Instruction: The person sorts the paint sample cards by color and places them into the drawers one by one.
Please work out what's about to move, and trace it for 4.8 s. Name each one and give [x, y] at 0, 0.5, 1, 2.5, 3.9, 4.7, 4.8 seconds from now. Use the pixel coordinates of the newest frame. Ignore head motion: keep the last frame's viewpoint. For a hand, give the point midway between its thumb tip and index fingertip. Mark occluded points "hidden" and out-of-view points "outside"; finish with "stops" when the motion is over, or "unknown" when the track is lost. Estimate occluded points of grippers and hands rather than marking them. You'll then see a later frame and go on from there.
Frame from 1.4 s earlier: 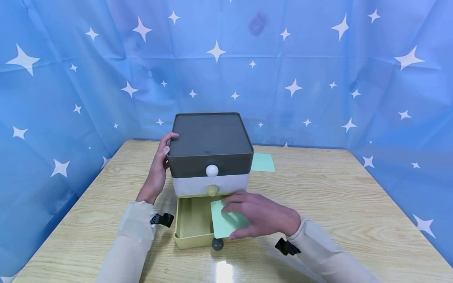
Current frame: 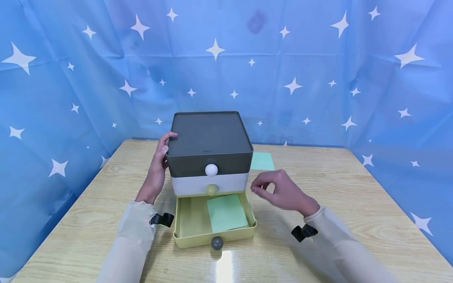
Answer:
mint green paint sample card: [262, 161] [262, 161] [259, 158] [262, 161] [271, 180] [265, 200] [262, 205]
right hand: [257, 192] [265, 163] [262, 159] [267, 166] [277, 187] [272, 211] [271, 216]

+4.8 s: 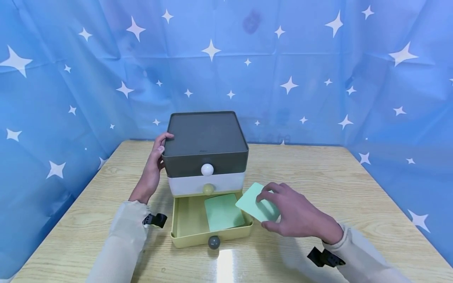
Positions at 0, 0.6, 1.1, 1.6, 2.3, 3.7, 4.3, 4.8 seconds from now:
mint green paint sample card: [224, 212] [224, 212] [224, 212] [224, 212] [224, 212] [224, 212] [236, 209] hidden
mint green paint sample card: [258, 204] [237, 218] [223, 216] [220, 214] [216, 209] [216, 209] [215, 206] [215, 201]
yellow-green drawer with gray knob: [212, 222] [212, 222] [212, 222] [212, 222] [212, 222] [211, 222] [211, 217] [209, 209]
right hand: [267, 215] [248, 233] [235, 229] [232, 226] [232, 223] [225, 246] [222, 239] [220, 224]

